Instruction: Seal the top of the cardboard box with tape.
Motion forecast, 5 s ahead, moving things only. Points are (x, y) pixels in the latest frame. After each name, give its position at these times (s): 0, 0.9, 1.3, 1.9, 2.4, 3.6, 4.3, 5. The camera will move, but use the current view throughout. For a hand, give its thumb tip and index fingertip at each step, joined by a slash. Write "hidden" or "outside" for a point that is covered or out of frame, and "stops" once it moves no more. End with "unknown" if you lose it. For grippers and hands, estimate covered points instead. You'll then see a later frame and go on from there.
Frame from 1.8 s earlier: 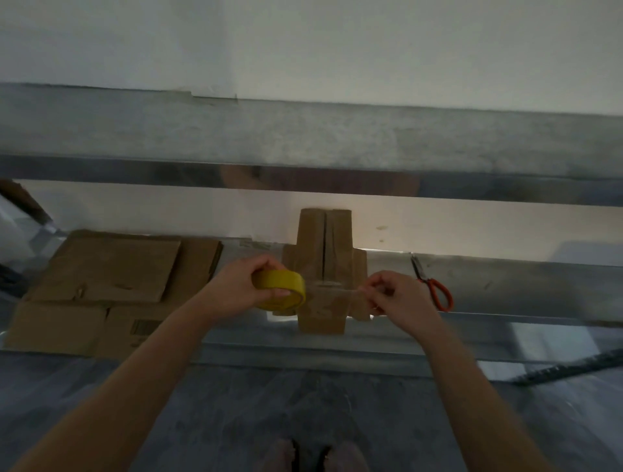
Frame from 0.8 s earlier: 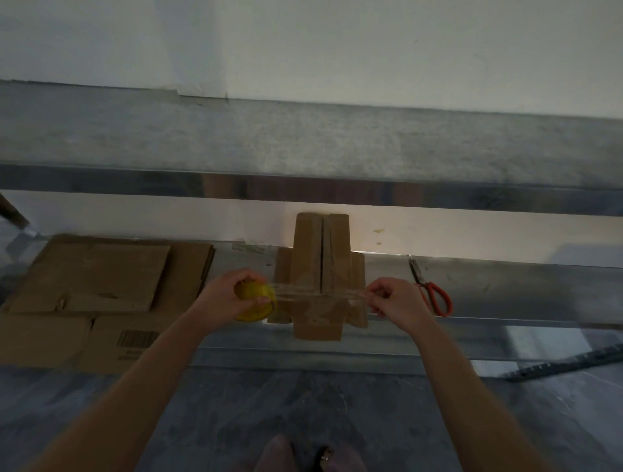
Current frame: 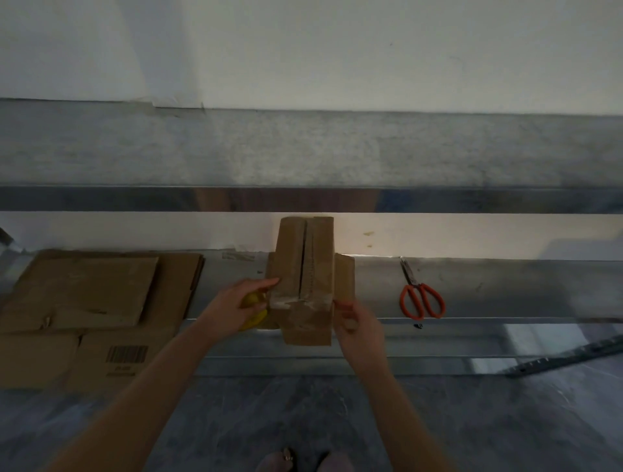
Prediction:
yellow tape roll: (253, 309) (233, 311) (229, 307) (229, 299) (237, 306) (222, 313) stops
red-handled scissors: (418, 293) (418, 293) (418, 293) (418, 293) (417, 290) (266, 390) (245, 364) (253, 355)
left hand: (265, 304)/(277, 278) (248, 305)/(243, 280) (244, 305)/(239, 289) (245, 310)/(240, 293) (250, 312)/(244, 296) (239, 315)/(235, 298) (233, 314)/(231, 297) (235, 313)/(230, 300)
right hand: (332, 314)/(333, 303) (316, 301)/(332, 276) (312, 302)/(327, 277) (323, 319)/(341, 283) (412, 307)/(420, 291) (259, 385)/(281, 381) (244, 348)/(239, 364) (251, 344)/(263, 349)

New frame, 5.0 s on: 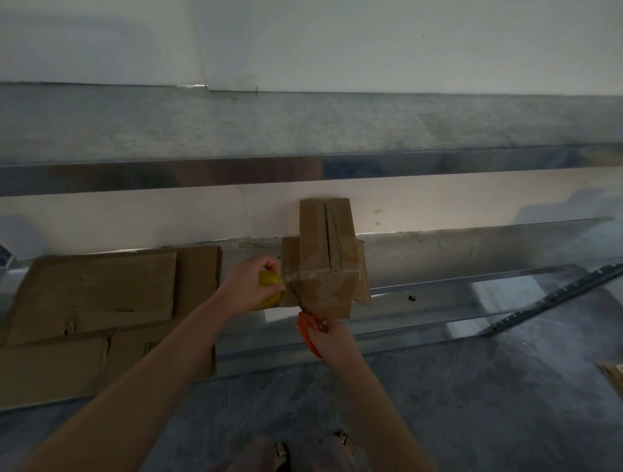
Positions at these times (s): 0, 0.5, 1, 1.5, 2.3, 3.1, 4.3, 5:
yellow tape roll: (270, 287) (275, 284) (276, 287) (281, 287) (265, 287) (258, 273) (216, 280) (230, 277)
red-handled scissors: (307, 323) (399, 323) (394, 268) stops
left hand: (284, 287)/(279, 275) (287, 285)/(282, 272) (282, 290)/(275, 278) (288, 286)/(281, 276) (281, 287)/(275, 274) (271, 281)/(266, 268) (239, 304)/(231, 271) (248, 305)/(248, 277)
right hand: (301, 314)/(309, 320) (396, 323)/(407, 314) (398, 272)/(409, 266) (389, 283)/(396, 261) (305, 299)/(304, 271) (318, 295)/(319, 264) (256, 307)/(257, 310) (266, 297)/(273, 291)

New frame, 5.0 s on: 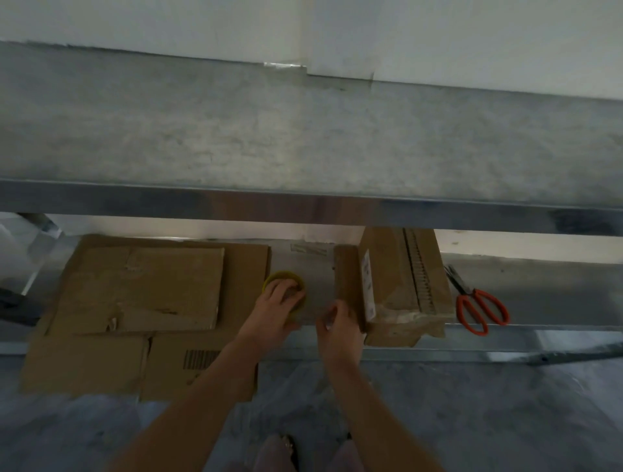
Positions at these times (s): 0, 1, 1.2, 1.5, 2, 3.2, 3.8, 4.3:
yellow tape roll: (283, 291) (300, 301) stops
small cardboard box: (400, 285) (400, 285) (400, 285) (406, 279) (405, 278) (423, 289) (412, 285) (432, 302)
left hand: (299, 323)/(301, 289) (413, 354)/(394, 304) (409, 345)/(386, 300) (408, 334)/(389, 303) (405, 315)/(390, 291) (443, 347)/(429, 294) (389, 273)/(377, 222) (412, 304)/(394, 260)
right hand: (319, 317)/(329, 310) (447, 345)/(452, 308) (441, 342)/(444, 306) (442, 335)/(445, 312) (437, 322)/(447, 306) (463, 334)/(488, 321) (425, 335)/(490, 306) (475, 351)/(500, 335)

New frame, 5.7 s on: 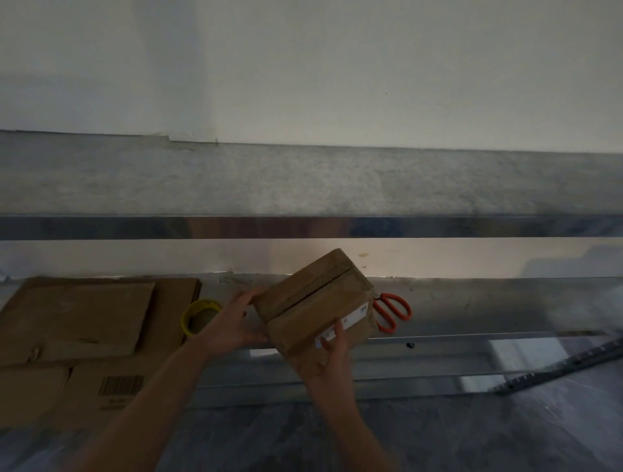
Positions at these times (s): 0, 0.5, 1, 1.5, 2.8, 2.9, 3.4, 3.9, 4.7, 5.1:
yellow tape roll: (202, 319) (202, 319) (202, 319) (202, 319) (202, 319) (202, 319) (202, 319) (202, 319) (203, 321) (190, 319)
small cardboard box: (315, 308) (308, 313) (313, 309) (314, 318) (329, 307) (328, 309) (331, 316) stops
left hand: (275, 340)/(265, 286) (297, 372)/(278, 318) (304, 346)/(285, 302) (306, 369)/(290, 317) (321, 340)/(309, 298) (320, 348)/(307, 304) (325, 372)/(314, 316) (270, 365)/(268, 319) (198, 342)/(205, 326) (191, 335)/(200, 322)
right hand: (287, 355)/(336, 314) (306, 373)/(332, 322) (318, 349)/(340, 301) (321, 373)/(341, 324) (342, 340)/(353, 303) (341, 349)/(354, 308) (336, 375)/(357, 322) (279, 376)/(283, 334) (242, 338)/(241, 332) (221, 336)/(228, 335)

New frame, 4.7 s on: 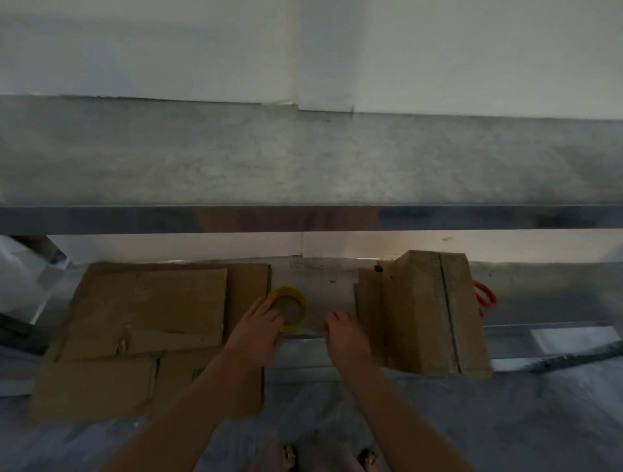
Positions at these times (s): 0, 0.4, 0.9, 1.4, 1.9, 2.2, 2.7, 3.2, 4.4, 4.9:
yellow tape roll: (287, 309) (285, 310) (346, 404) (459, 413) (440, 406) (404, 376) (395, 369) (395, 349) (385, 358) (366, 344)
small cardboard box: (429, 314) (429, 314) (429, 314) (429, 314) (429, 314) (429, 314) (429, 314) (418, 290) (410, 287) (408, 286)
left hand: (287, 332)/(288, 315) (293, 327)/(292, 312) (371, 420)/(356, 385) (476, 425)/(474, 397) (464, 414)/(455, 385) (424, 388)/(412, 366) (413, 380)/(401, 354) (414, 359)/(403, 320) (401, 361)/(403, 338) (380, 360)/(377, 341)
right hand: (330, 327)/(325, 321) (319, 328)/(325, 326) (391, 393)/(395, 393) (516, 399)/(545, 408) (527, 386)/(550, 389) (509, 383)/(525, 383) (490, 369)/(502, 369) (475, 340)/(485, 332) (458, 337)/(460, 307) (452, 334)/(460, 305)

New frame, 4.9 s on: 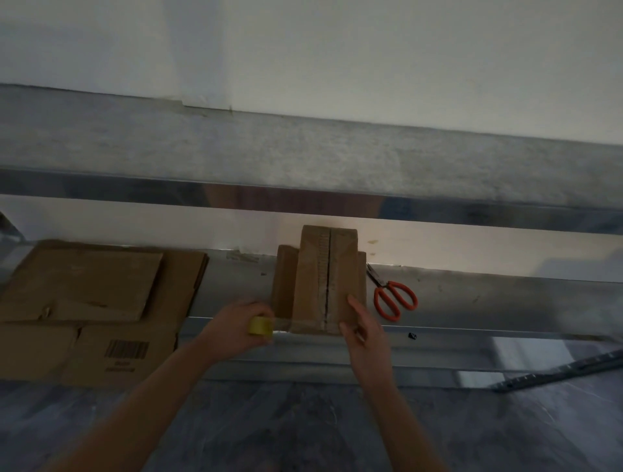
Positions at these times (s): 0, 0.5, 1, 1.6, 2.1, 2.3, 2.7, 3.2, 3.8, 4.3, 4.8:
yellow tape roll: (260, 326) (264, 316) (257, 331) (250, 338) (242, 346) (242, 346) (244, 343) (242, 341) (247, 338) (250, 340) (252, 332)
red-handled scissors: (389, 294) (389, 294) (384, 295) (382, 391) (277, 413) (278, 402) (277, 397) (280, 400) (407, 374) (392, 305) (392, 312)
left hand: (271, 342)/(271, 324) (276, 330)/(273, 317) (271, 337)/(268, 317) (273, 343)/(268, 324) (268, 351)/(265, 327) (267, 351)/(264, 327) (269, 348)/(266, 326) (265, 347)/(261, 324) (269, 342)/(261, 325) (269, 344)/(260, 328) (276, 338)/(265, 320)
right hand: (340, 323)/(348, 296) (368, 320)/(369, 293) (389, 305)/(401, 297) (369, 404)/(384, 392) (265, 417)/(271, 424) (278, 395)/(270, 410) (279, 410)/(272, 405) (274, 402)/(286, 403) (397, 381)/(418, 367) (379, 322)/(403, 307) (353, 360)/(363, 326)

